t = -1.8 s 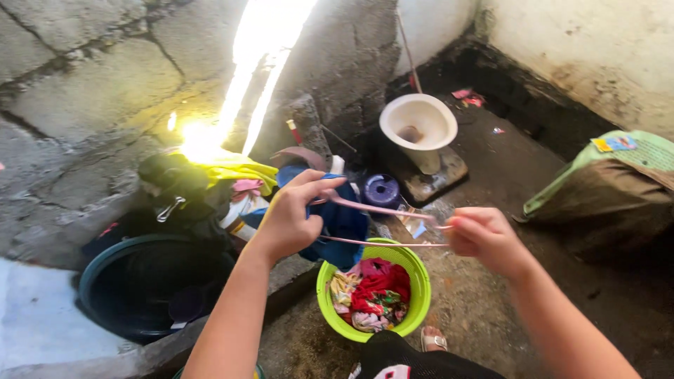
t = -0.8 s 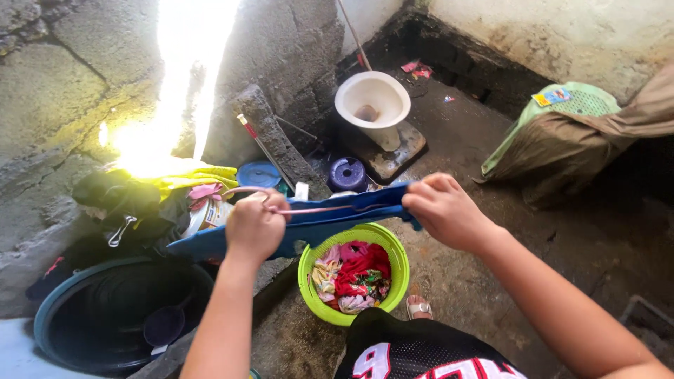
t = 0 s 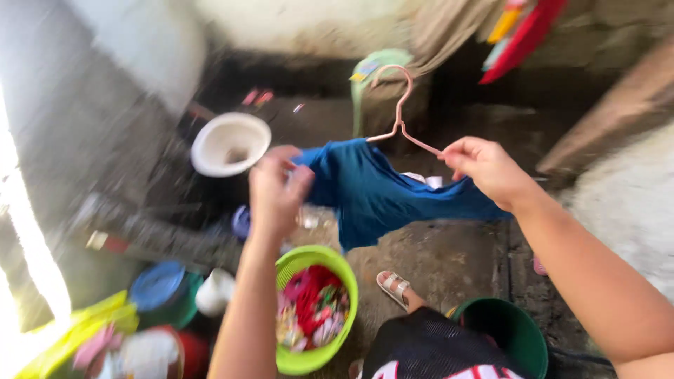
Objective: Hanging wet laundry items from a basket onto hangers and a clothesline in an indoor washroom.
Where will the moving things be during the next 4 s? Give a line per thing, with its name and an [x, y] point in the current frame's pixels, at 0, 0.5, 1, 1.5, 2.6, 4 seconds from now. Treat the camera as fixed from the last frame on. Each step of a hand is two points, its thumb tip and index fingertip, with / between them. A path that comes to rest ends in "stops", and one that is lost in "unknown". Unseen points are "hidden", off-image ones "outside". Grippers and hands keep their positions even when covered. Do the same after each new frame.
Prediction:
pink plastic hanger: [400, 134] outside outside hidden hidden hidden
blue garment: [384, 195] [562, 150] outside outside hidden hidden
red garment: [314, 298] hidden hidden hidden [300, 294] [342, 278]
left hand: [308, 173]/[295, 155] [637, 53]/[647, 23] outside [422, 98]/[417, 97] [296, 328]/[297, 328] [335, 317]/[329, 312]
right hand: [446, 162]/[444, 163] [637, 1]/outside outside [465, 76]/[469, 74] [308, 308]/[301, 301] [314, 294]/[309, 288]

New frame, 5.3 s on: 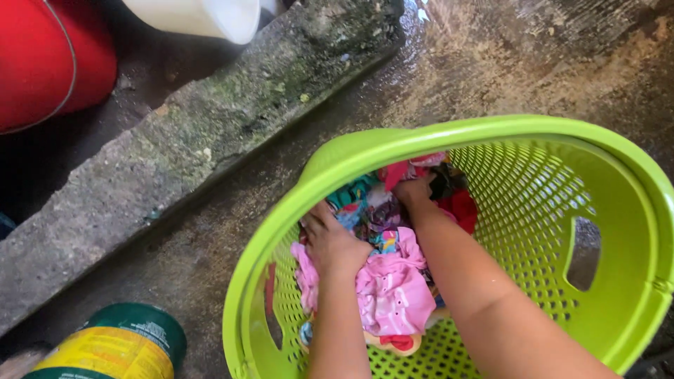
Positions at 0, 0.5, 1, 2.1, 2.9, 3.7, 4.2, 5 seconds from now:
orange and grey patterned garment: hidden hidden hidden hidden [314, 246] [528, 364] hidden hidden
dark green garment with orange and navy trim: hidden hidden [416, 272] [416, 272] [365, 257] outside hidden hidden
light pink garment: [390, 290] [390, 290] outside [377, 310] hidden hidden hidden hidden
orange garment with white spots: hidden hidden [485, 255] [342, 199] [394, 308] stops
left hand: [364, 246]/[313, 190] [362, 245]/[311, 204] [370, 277]/[358, 261] [358, 261]/[318, 194] [460, 356]/[436, 343] outside unknown
right hand: [390, 178]/[426, 168] [400, 180]/[410, 160] [506, 333]/[497, 274] [407, 202]/[419, 158] [356, 196]/[361, 176] outside unknown

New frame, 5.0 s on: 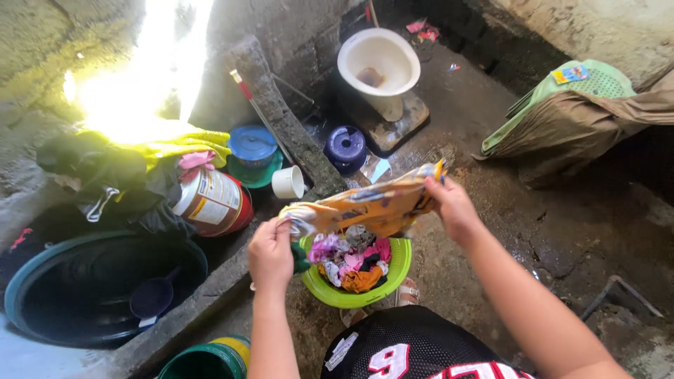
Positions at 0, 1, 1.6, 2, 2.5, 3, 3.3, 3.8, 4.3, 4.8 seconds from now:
pink plastic hanger: hidden hidden outside outside hidden [327, 125] [399, 219] [386, 193] [428, 209] [416, 197]
orange and grey patterned garment: [369, 207] [419, 152] [427, 285] outside outside [237, 324] [287, 268] [405, 239] [460, 261] [410, 252]
dark green garment with orange and navy trim: [298, 256] [431, 221] [405, 327] outside outside [221, 373] [266, 308] [365, 265] [407, 277] [375, 274]
left hand: [286, 218]/[291, 216] [401, 102]/[414, 128] [354, 248]/[338, 241] [229, 355]/[231, 344] outside/[80, 361] [137, 310]/[110, 262] [230, 245]/[210, 203] [340, 182]/[327, 160] [420, 175]/[406, 171] [382, 155]/[372, 162]
right hand: [427, 180]/[416, 184] [417, 196]/[413, 182] [328, 242]/[351, 225] [96, 321]/[110, 276] outside [427, 211]/[386, 176] [527, 298]/[489, 269] [504, 265]/[463, 242] [500, 236]/[465, 215] [387, 240]/[375, 223]

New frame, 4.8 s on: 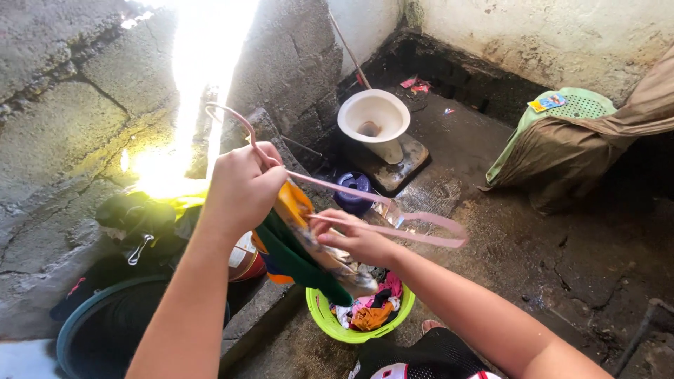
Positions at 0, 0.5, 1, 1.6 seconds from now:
pink plastic hanger: [326, 200] [293, 195] [304, 193] [430, 181]
orange and grey patterned garment: [321, 240] [307, 231] [358, 230] [449, 239]
dark green garment with orange and navy trim: [293, 258] [269, 245] [281, 257] [384, 237]
left hand: [279, 168]/[279, 175] [243, 166]/[245, 168] [286, 177]/[288, 178] [408, 180]/[387, 173]
right hand: [320, 240]/[313, 229] [345, 251]/[343, 236] [427, 238]/[429, 232] [497, 221]/[503, 221]

